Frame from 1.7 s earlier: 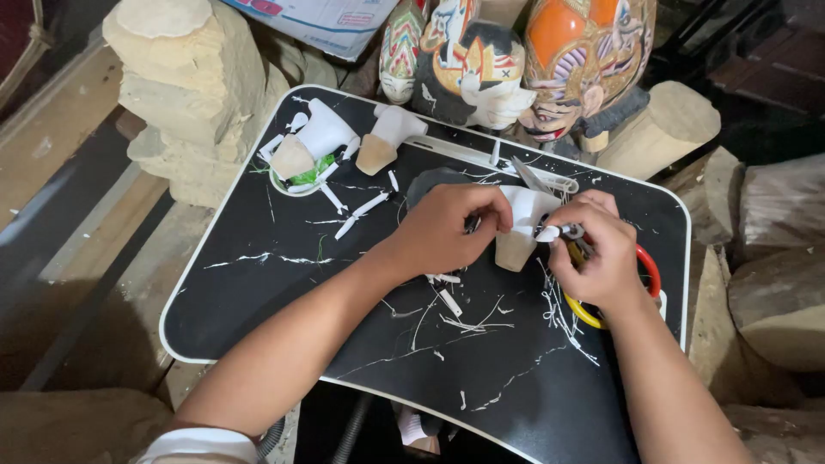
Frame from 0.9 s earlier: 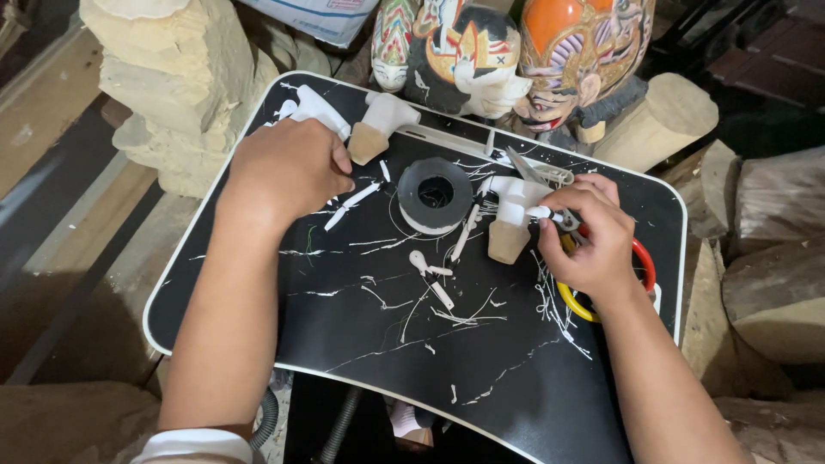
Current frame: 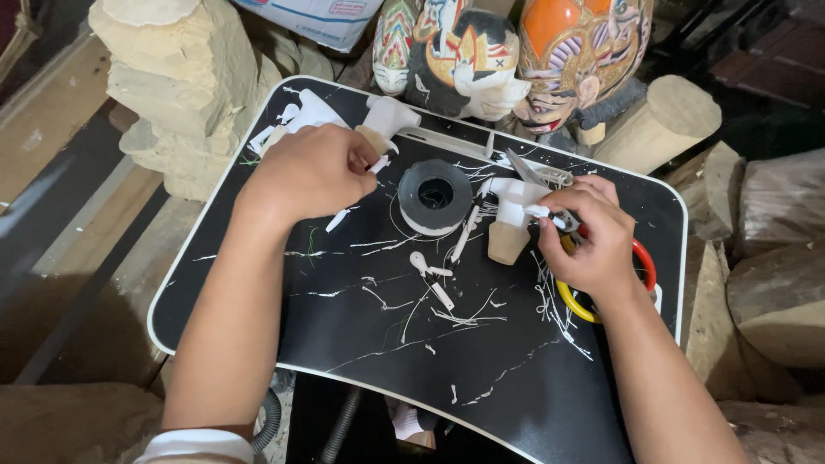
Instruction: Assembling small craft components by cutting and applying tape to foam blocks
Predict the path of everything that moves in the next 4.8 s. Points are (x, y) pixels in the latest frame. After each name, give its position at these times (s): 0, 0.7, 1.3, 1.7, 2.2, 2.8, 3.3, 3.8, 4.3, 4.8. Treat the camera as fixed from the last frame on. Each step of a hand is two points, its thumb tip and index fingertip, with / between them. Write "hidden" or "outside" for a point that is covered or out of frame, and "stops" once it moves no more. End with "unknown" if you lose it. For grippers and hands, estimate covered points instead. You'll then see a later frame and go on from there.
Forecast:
white jointed puppet arm: (365, 184) (479, 248) (517, 302) (517, 294) (520, 288) (519, 287) (519, 287) (518, 287) (520, 286) (479, 210)
white puppet limb with rounded end: (538, 211) (563, 208) (553, 229) (558, 217) (566, 225) (555, 228) (560, 226) (560, 233) (573, 221) (536, 253)
left hand: (369, 176)/(369, 166) (461, 248)/(472, 230) (514, 299)/(538, 264) (513, 288)/(540, 248) (515, 284)/(531, 247) (512, 285)/(532, 245) (513, 285)/(533, 249) (512, 284)/(534, 248) (513, 282)/(534, 245) (475, 200)/(497, 169)
right hand: (541, 215)/(542, 204) (561, 210)/(572, 188) (559, 221)/(556, 212) (560, 220)/(563, 204) (567, 223)/(564, 186) (558, 222)/(562, 185) (560, 226)/(569, 190) (558, 240)/(572, 203) (575, 217)/(586, 184) (537, 250)/(536, 225)

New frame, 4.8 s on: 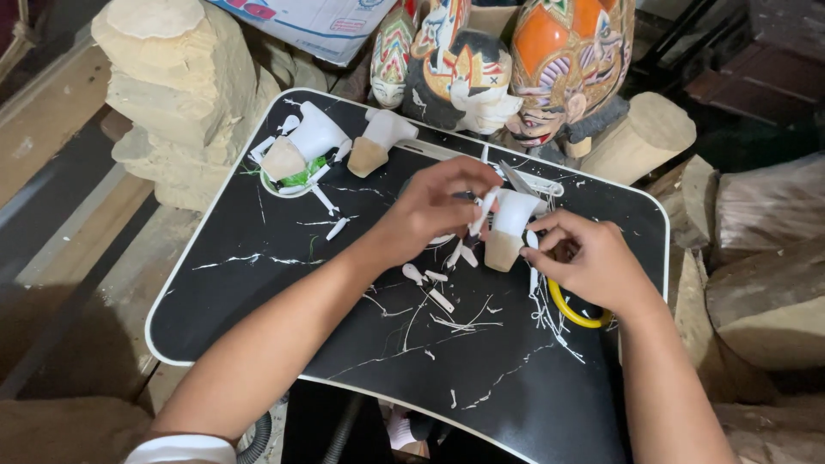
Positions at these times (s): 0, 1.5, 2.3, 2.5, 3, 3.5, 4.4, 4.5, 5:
white jointed puppet arm: (480, 217) (462, 200) (464, 204) (464, 211) (459, 205) (458, 204) (457, 207) (457, 209) (453, 198)
white puppet limb with rounded end: (532, 258) (523, 286) stops
left hand: (476, 207)/(496, 178) (459, 193)/(481, 168) (483, 245)/(506, 208) (499, 248)/(513, 218) (497, 231)/(506, 213) (498, 221)/(506, 214) (501, 224)/(506, 215) (501, 230)/(506, 219) (502, 213)/(506, 199)
right hand: (533, 255)/(531, 231) (410, 341)/(409, 334) (508, 227)/(511, 215) (504, 235)/(502, 224) (501, 234)/(504, 219) (502, 238)/(509, 218) (474, 253)/(497, 220) (473, 246)/(492, 221) (489, 234)/(496, 219)

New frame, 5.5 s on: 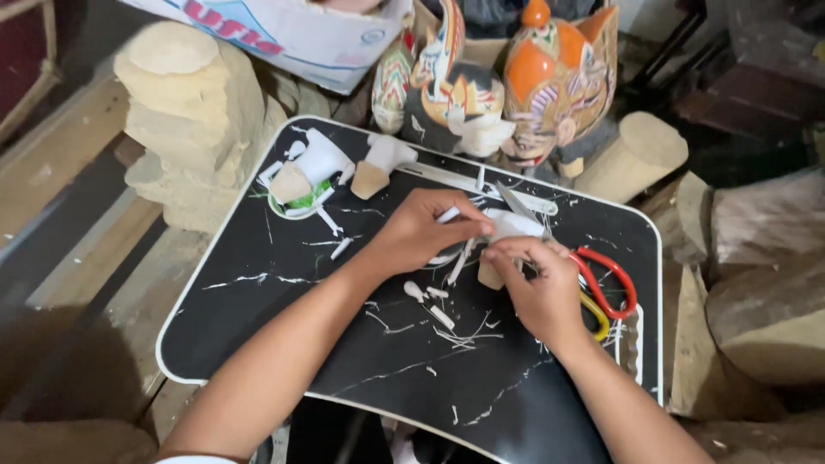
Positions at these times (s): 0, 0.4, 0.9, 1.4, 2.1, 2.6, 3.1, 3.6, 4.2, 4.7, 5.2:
right hand: (485, 255)/(489, 247) (496, 241)/(498, 239) (491, 253)/(494, 250) (489, 253)/(491, 251) (483, 254)/(486, 249) (483, 249)/(478, 250) (483, 250)/(478, 250) (479, 251)/(473, 250) (482, 249)/(478, 249) (484, 251)/(479, 254) (502, 242)/(498, 252)

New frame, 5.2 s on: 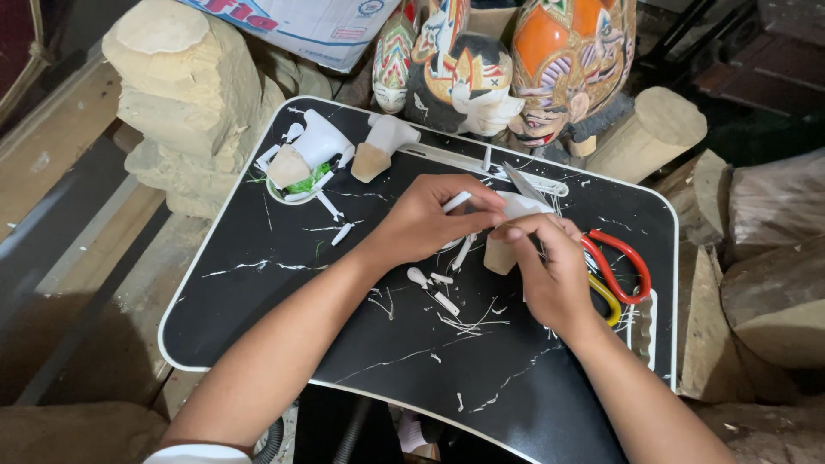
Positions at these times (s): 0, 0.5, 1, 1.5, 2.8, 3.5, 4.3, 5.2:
white jointed puppet arm: (456, 202) (459, 202) (454, 198) (454, 197) (451, 194) (450, 194) (460, 203) (492, 208)
short white string: (503, 226) (510, 223) (512, 223) (513, 213) (515, 205) (513, 203) (503, 226) (517, 219)
left hand: (501, 221)/(507, 202) (495, 222)/(506, 204) (492, 216)/(499, 201) (495, 213)/(498, 198) (488, 207)/(495, 191) (490, 202)/(492, 187) (495, 222)/(502, 207) (485, 215)/(509, 199)
right hand: (508, 228)/(504, 238) (522, 221)/(520, 223) (517, 230)/(525, 208) (526, 221)/(534, 210) (540, 209)/(536, 205) (542, 209)/(533, 203) (511, 223)/(507, 226) (523, 220)/(527, 222)

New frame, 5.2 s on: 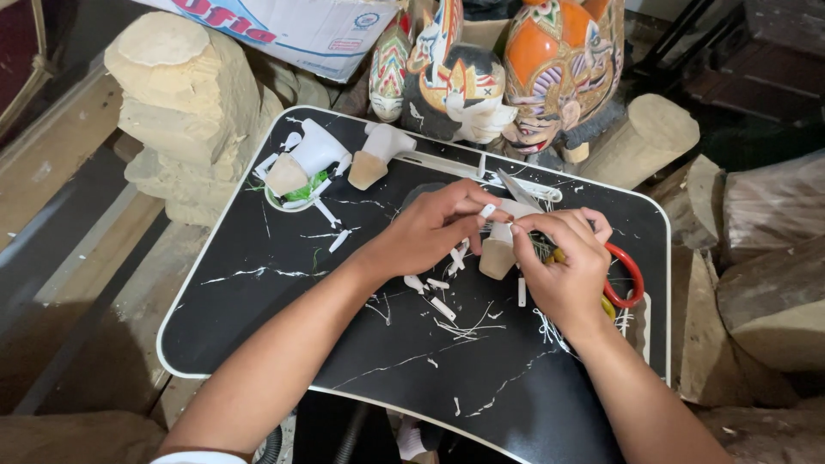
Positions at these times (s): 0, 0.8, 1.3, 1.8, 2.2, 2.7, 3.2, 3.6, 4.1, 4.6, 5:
white jointed puppet arm: (485, 214) (482, 229) (470, 215) (467, 218) (468, 220) (477, 214) (495, 227) stops
left hand: (478, 220)/(501, 205) (483, 223)/(508, 215) (481, 218)/(497, 221) (489, 223)/(493, 225) (490, 227)/(492, 229) (466, 219)/(495, 211) (486, 232)/(514, 220) (487, 235)/(512, 222) stops
right hand: (516, 225)/(520, 227) (515, 224)/(517, 227) (506, 227)/(508, 228) (500, 233)/(504, 232) (498, 232)/(500, 231) (513, 226)/(514, 230) stops

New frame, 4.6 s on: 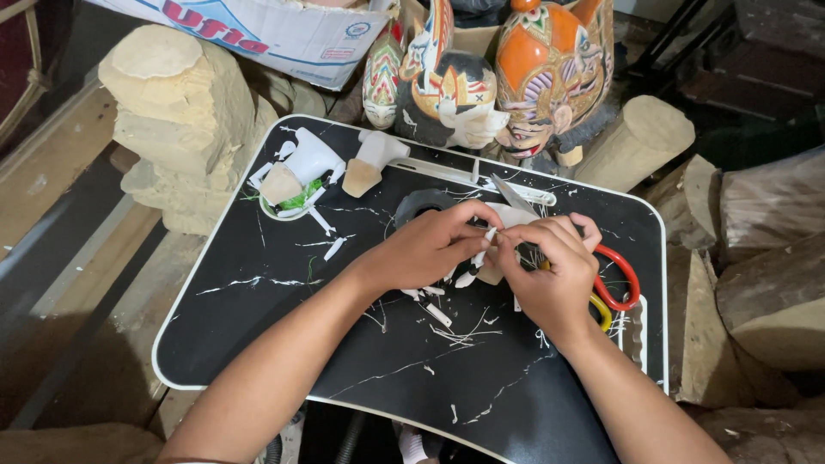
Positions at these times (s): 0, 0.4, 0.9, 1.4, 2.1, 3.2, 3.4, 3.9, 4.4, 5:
left hand: (481, 243)/(503, 229) (483, 243)/(503, 227) (482, 241)/(505, 225) (486, 244)/(496, 232) (485, 248)/(498, 226) (495, 251)/(502, 221) stops
right hand: (502, 232)/(506, 239) (504, 232)/(504, 238) (502, 232)/(502, 239) (502, 233)/(505, 240) (506, 235)/(507, 241) (501, 243)/(503, 230) (504, 240)/(508, 225) (500, 241)/(514, 206) (496, 249)/(509, 216) (511, 246)/(515, 235)

